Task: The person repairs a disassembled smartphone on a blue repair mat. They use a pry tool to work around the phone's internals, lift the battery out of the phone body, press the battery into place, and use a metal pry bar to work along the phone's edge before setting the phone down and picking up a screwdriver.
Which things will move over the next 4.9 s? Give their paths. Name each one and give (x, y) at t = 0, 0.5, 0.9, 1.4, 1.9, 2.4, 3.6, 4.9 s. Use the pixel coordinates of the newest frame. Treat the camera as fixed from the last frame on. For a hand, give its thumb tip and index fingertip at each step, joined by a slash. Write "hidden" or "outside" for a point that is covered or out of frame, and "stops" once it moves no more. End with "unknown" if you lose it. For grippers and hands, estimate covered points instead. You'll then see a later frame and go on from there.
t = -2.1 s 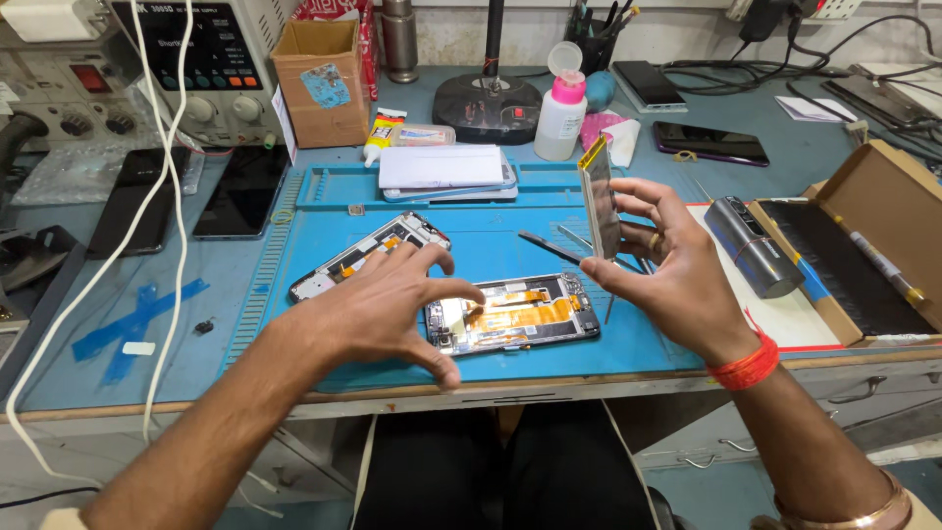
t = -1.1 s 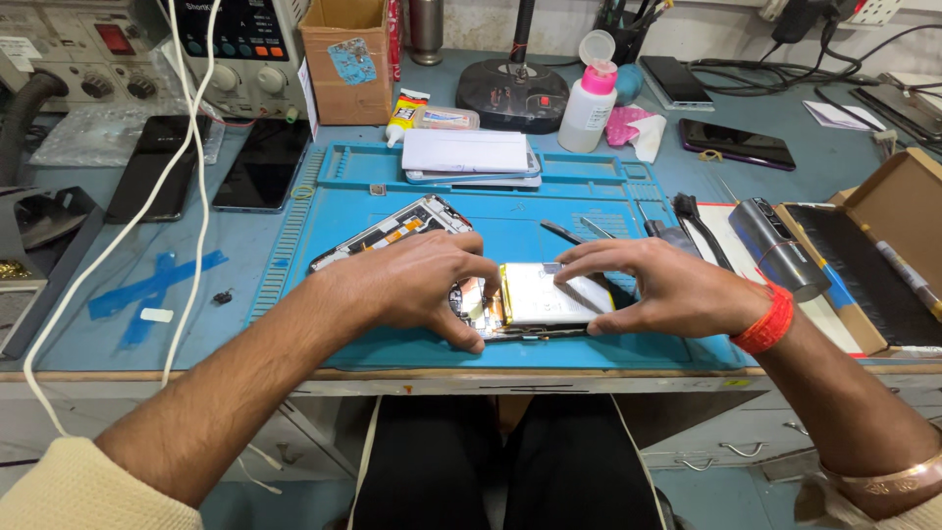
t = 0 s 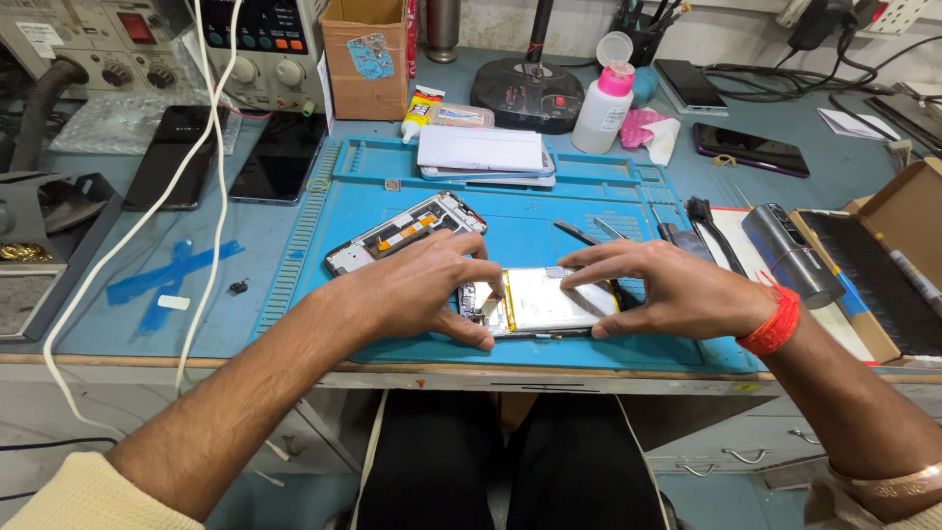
left hand: (488, 356)/(495, 302) (483, 356)/(491, 301) (482, 353)/(489, 301) (482, 352)/(485, 303) (483, 351)/(485, 304) (483, 353)/(492, 290) (480, 339)/(503, 300) (492, 345)/(475, 298)
right hand: (595, 337)/(557, 283) (593, 339)/(561, 284) (589, 339)/(557, 284) (583, 342)/(544, 287) (585, 342)/(547, 288) (578, 336)/(548, 294) (623, 264)/(581, 250) (547, 297)/(490, 284)

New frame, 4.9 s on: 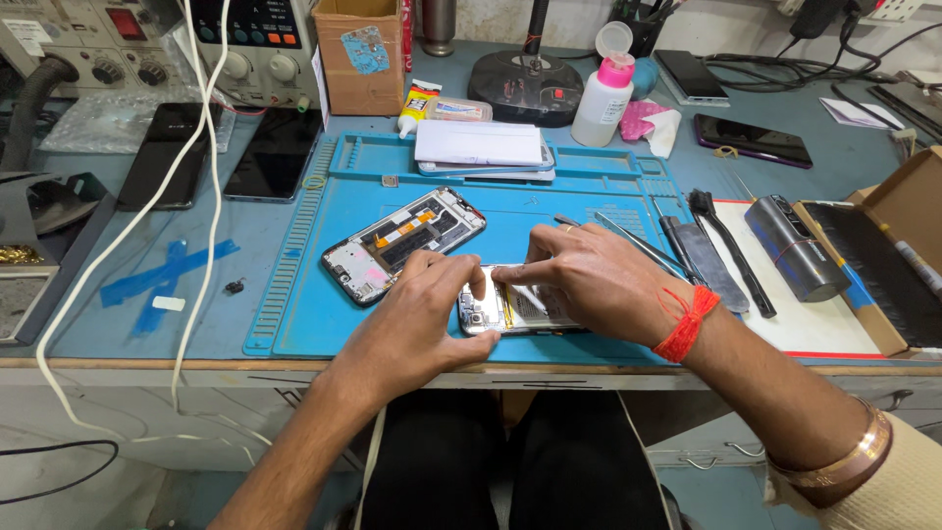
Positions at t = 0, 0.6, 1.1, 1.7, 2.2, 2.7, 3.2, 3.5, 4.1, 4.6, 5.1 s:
silver phone battery with yellow edges: (545, 303) (535, 305) (528, 308) (520, 311) (548, 298) (547, 302) (556, 288) (558, 273) (552, 251) stops
opened phone body with circuit boards: (539, 303) (529, 305) (525, 305) (517, 308) (538, 301) (538, 305) (546, 293) (551, 277) (548, 253) stops
left hand: (493, 342)/(475, 295) (491, 337)/(469, 276) (462, 287)/(448, 252) (455, 293)/(458, 252) (491, 335)/(479, 267) (497, 353)/(493, 255) (507, 330)/(515, 294) (515, 291)/(515, 269) (536, 265)/(530, 247) (536, 268)/(538, 247) (540, 267)/(540, 235)
right hand: (548, 293)/(491, 280) (533, 285)/(488, 284) (524, 304)/(490, 286) (515, 300)/(492, 291) (562, 299)/(539, 252) (575, 351)/(554, 282) (583, 321)/(568, 276) (584, 298)/(576, 266) (575, 262)/(567, 245) stops

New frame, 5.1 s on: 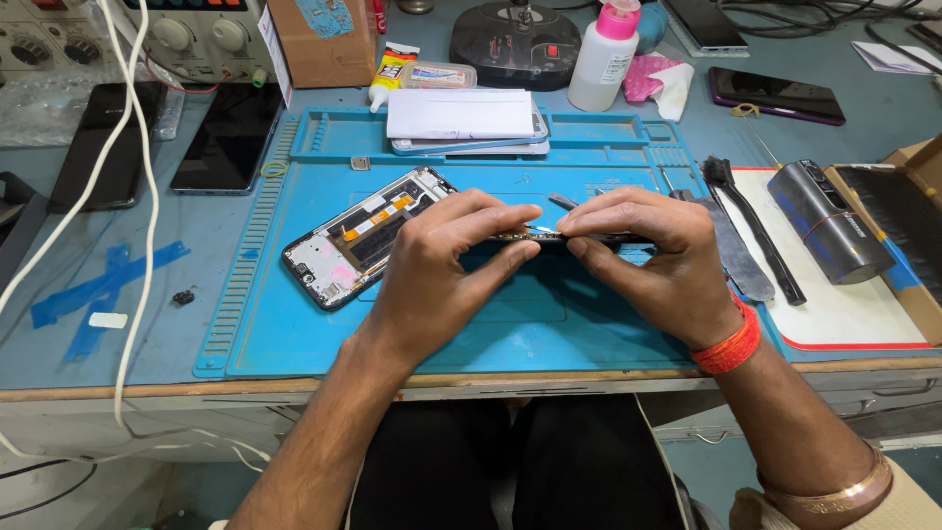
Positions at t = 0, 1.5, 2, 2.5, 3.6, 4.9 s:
silver phone battery with yellow edges: (548, 233) (551, 249) (554, 260) (557, 271) (545, 264) (540, 260)
opened phone body with circuit boards: (545, 237) (546, 252) (548, 261) (548, 279) (540, 275) (537, 272)
left hand: (535, 253)/(534, 217) (535, 269)/(536, 243) (544, 280)/(540, 259) (539, 304)/(531, 286) (525, 311)/(520, 295) (521, 310)/(521, 280)
right hand: (576, 246)/(569, 230) (574, 248)/(566, 244) (570, 264)/(566, 257) (562, 311)/(561, 274) (550, 311)/(562, 293) (553, 303)/(550, 283)

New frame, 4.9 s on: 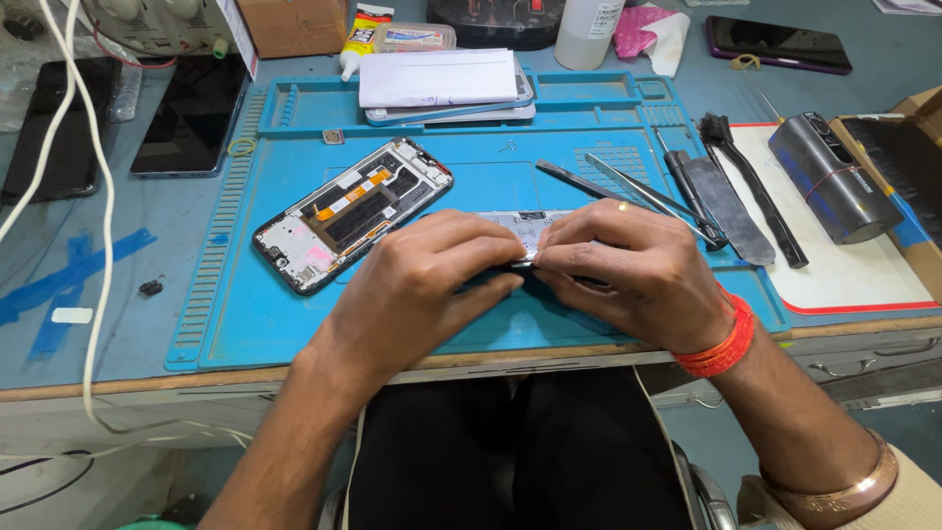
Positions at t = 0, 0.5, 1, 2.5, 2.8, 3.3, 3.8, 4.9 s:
silver phone battery with yellow edges: (530, 233) (527, 234) (526, 234) (524, 233) (523, 234) (533, 213) (467, 103) (494, 182)
opened phone body with circuit boards: (527, 244) (523, 246) (522, 246) (522, 245) (521, 244) (523, 230) (468, 129) (492, 196)
left hand: (512, 285)/(511, 254) (502, 282)/(500, 252) (501, 280)/(501, 254) (500, 278)/(499, 262) (499, 281)/(498, 266) (500, 165)/(486, 126) (477, 106)/(461, 65) (515, 183)/(475, 132)
right hand: (545, 276)/(541, 256) (546, 273)/(543, 252) (543, 272)/(542, 253) (545, 270)/(544, 257) (549, 274)/(546, 252) (567, 218)/(574, 195) (570, 64)/(562, 51) (566, 206)/(557, 209)

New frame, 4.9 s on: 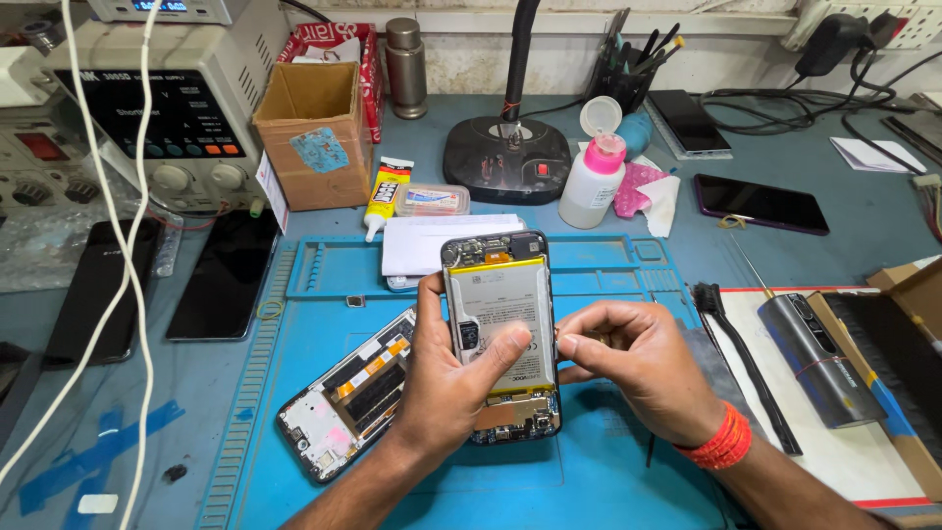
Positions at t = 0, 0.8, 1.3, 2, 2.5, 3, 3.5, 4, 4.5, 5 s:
silver phone battery with yellow edges: (502, 325) (502, 328) (504, 332) (510, 337) (505, 334) (511, 338) (514, 343) (516, 344) (506, 336) (507, 337)
left hand: (523, 332)/(485, 274) (525, 338)/(482, 271) (526, 343)/(484, 285) (531, 351)/(488, 291) (529, 346)/(484, 285) (532, 352)/(489, 293) (536, 358)/(492, 299) (535, 363)/(490, 302) (532, 351)/(487, 285) (533, 352)/(487, 287)
right hand: (570, 340)/(561, 339) (572, 344)/(564, 344) (575, 355)/(568, 346) (574, 358)/(575, 357) (580, 352)/(572, 351) (581, 354)/(577, 357) stops

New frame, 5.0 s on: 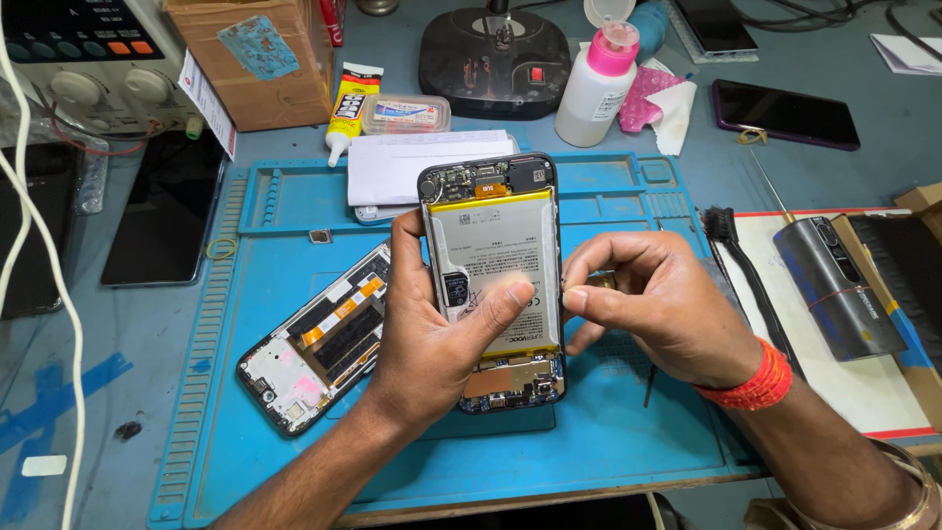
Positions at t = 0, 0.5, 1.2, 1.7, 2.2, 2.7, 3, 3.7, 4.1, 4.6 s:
silver phone battery with yellow edges: (495, 272) (497, 276) (508, 286) (505, 286) (494, 274) (490, 268) (492, 270) (496, 270) (499, 274) (505, 278)
opened phone body with circuit boards: (493, 284) (494, 285) (505, 293) (502, 294) (491, 283) (489, 278) (490, 279) (495, 283) (499, 289) (506, 299)
left hand: (523, 289)/(472, 217) (525, 292)/(474, 220) (531, 310)/(481, 235) (529, 310)/(476, 232) (522, 288)/(467, 213) (520, 285)/(466, 210) (519, 286)/(466, 210) (521, 286)/(475, 207) (522, 285)/(486, 214) (518, 287)/(494, 220)

